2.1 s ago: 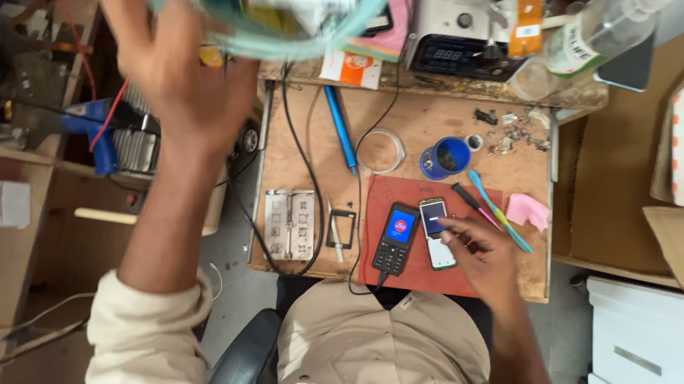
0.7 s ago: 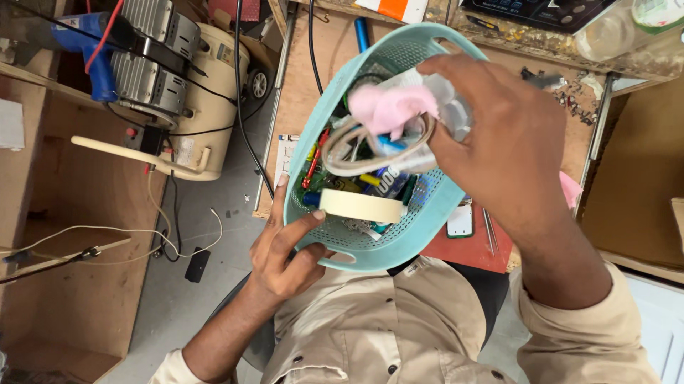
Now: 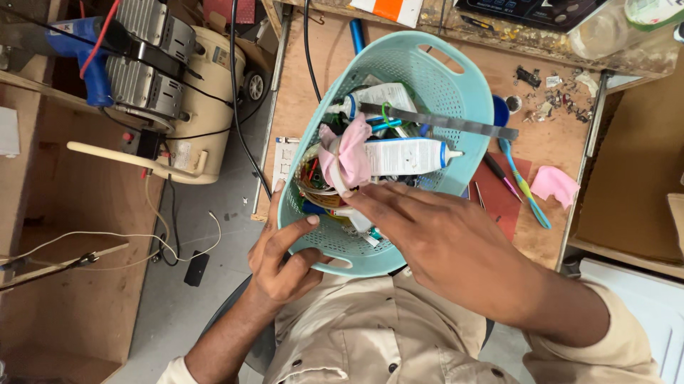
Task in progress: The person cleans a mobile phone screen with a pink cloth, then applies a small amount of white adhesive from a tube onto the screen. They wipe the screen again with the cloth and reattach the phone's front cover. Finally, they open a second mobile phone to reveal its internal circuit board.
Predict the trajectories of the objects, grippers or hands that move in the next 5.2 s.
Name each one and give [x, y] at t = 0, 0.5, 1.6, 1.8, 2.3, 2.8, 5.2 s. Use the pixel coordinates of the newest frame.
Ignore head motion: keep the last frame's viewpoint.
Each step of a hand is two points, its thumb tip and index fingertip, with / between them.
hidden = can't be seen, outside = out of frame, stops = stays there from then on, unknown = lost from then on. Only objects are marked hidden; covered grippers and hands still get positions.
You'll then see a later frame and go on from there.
teal plastic basket: [385, 155] [387, 169] [381, 161] [377, 157] [384, 165] [381, 166] hidden
white and blue adhesive tube: [379, 100] [379, 100] [379, 100] [379, 100] [379, 100] [379, 100] [582, 218]
flattened white and blue tube: [406, 157] [408, 170] [451, 149] [483, 118] [363, 128] [338, 173] hidden
bundle of pink cloth, tape ring and clear plastic case: [345, 162] [364, 172] [364, 172] [364, 172] [364, 172] [364, 172] hidden
thin dark metal strip: [438, 122] [411, 176] [380, 176] [380, 176] [380, 176] [380, 176] hidden
left hand: [333, 247]/[310, 250] [342, 258]/[314, 257] [330, 254]/[312, 251] [328, 253]/[307, 250] [342, 253]/[316, 253] [342, 258]/[313, 255] [410, 52]/outside
right hand: [405, 232]/[357, 183] [441, 159]/[421, 132] [480, 161]/[474, 125] [500, 126]/[505, 110] [416, 141]/[409, 111] [444, 121]/[437, 97] [579, 244]/[589, 217]

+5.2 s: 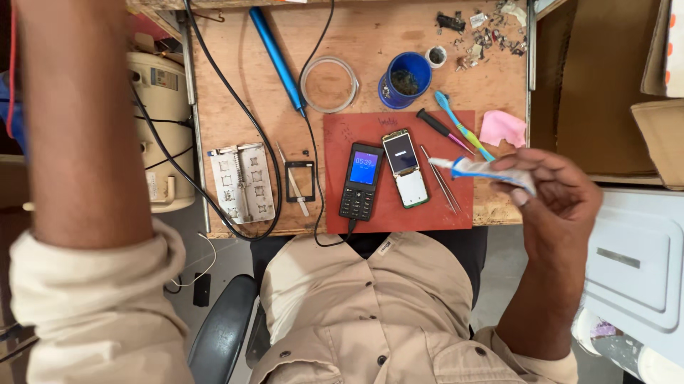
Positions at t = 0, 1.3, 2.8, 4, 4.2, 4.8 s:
white and blue adhesive tube: [486, 172] [372, 261] hidden [368, 247] [370, 253] [389, 230]
small white tube cap: [439, 162] [363, 237] hidden hidden hidden [367, 239]
left hand: [273, 40]/outside [368, 248]/[363, 251] [357, 274]/[369, 267] [361, 254]/[359, 245] [362, 262]/[360, 255] [375, 256]/[369, 232]
right hand: [513, 192]/[518, 161] [381, 250]/[367, 222] [363, 278]/[350, 228] [365, 266]/[358, 223] [370, 265]/[360, 239] [387, 243]/[379, 223]

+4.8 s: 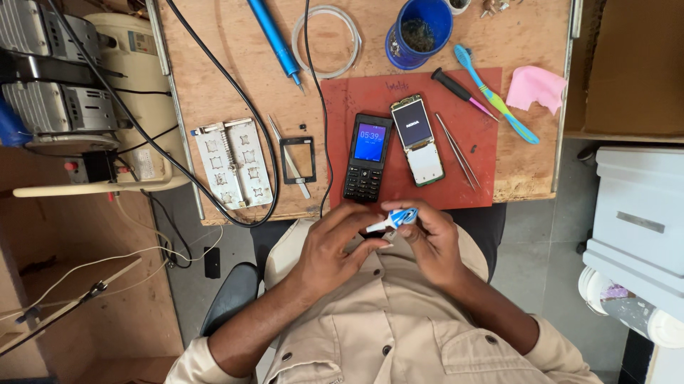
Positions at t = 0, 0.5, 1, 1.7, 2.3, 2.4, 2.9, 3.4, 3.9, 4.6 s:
white and blue adhesive tube: [400, 219] [400, 229] [404, 231] [422, 221] [480, 183] [478, 181] [474, 182] [467, 168] [407, 120] [384, 115]
small white tube cap: [376, 227] [373, 233] [374, 234] [358, 234] [282, 113] [305, 123] stops
left hand: [384, 243]/[378, 219] [382, 242]/[376, 228] [351, 232]/[362, 229] [333, 240]/[341, 232] [275, 108]/[262, 91] [285, 115]/[272, 101] [294, 166]/[277, 128] [303, 181]/[281, 141] [355, 251]/[345, 247] [353, 238]/[354, 234]
right hand: [398, 228]/[388, 204] [393, 238]/[396, 214] [403, 233]/[406, 212] [439, 213]/[439, 207] [485, 187]/[473, 171] [485, 187]/[472, 171] [485, 192]/[467, 174] [475, 181]/[462, 157] [400, 122]/[406, 105] [374, 119]/[378, 103]

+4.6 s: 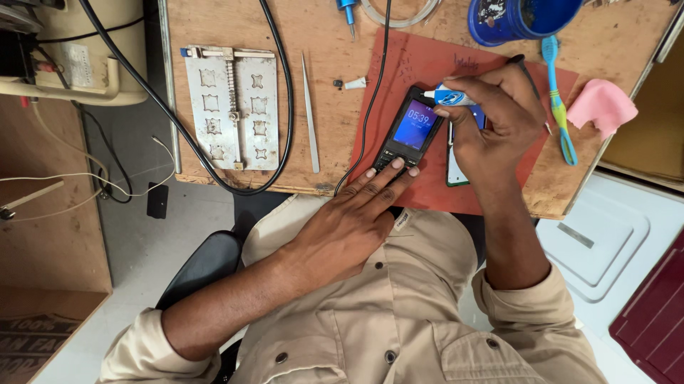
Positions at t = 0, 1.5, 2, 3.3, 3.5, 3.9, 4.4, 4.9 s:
white and blue adhesive tube: [452, 96] [444, 99] [436, 108] [430, 119] [429, 119] [425, 126] [421, 132] [420, 134]
right hand: [436, 98]/[450, 80] [440, 99]/[442, 82] [436, 109]/[435, 91] [433, 119]/[429, 101] [434, 122]/[427, 103] [430, 127]/[423, 109] [428, 131]/[420, 115] [426, 133]/[420, 118]

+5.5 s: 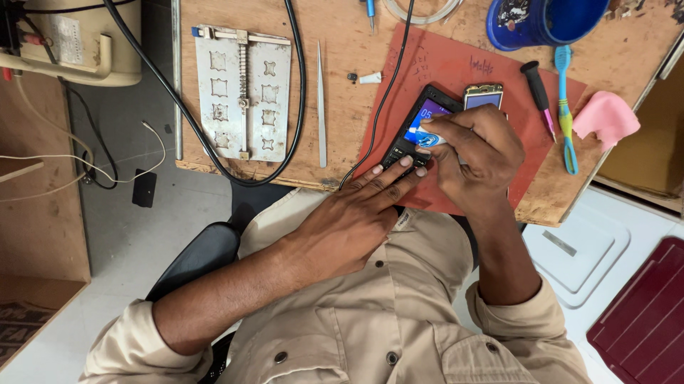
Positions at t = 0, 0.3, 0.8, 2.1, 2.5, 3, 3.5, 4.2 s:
white and blue adhesive tube: [427, 138] [426, 140] [419, 147] [422, 153] [426, 155] [429, 157] [434, 159] [442, 162]
right hand: [435, 137]/[431, 121] [437, 141]/[427, 125] [430, 145]/[420, 131] [431, 149]/[424, 135] [430, 151]/[425, 136] [435, 154]/[428, 140] [440, 158]/[435, 142] [445, 160]/[441, 145]

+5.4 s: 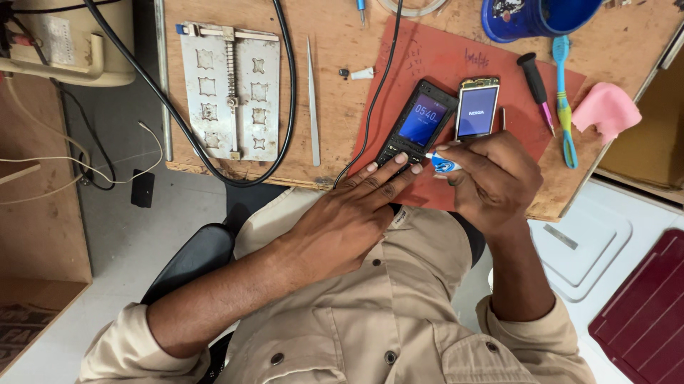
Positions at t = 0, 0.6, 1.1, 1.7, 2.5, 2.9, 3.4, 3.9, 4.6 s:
white and blue adhesive tube: [445, 163] [451, 159] [453, 151] [456, 147] [462, 136] [462, 138] [467, 129] [468, 127] [475, 118]
right hand: [443, 160]/[443, 145] [454, 159]/[447, 140] [454, 152]/[453, 134] [455, 147]/[456, 129] [463, 138]/[464, 119] [456, 143]/[464, 121] [461, 132]/[469, 115] [460, 132]/[471, 114] [472, 122]/[481, 102]

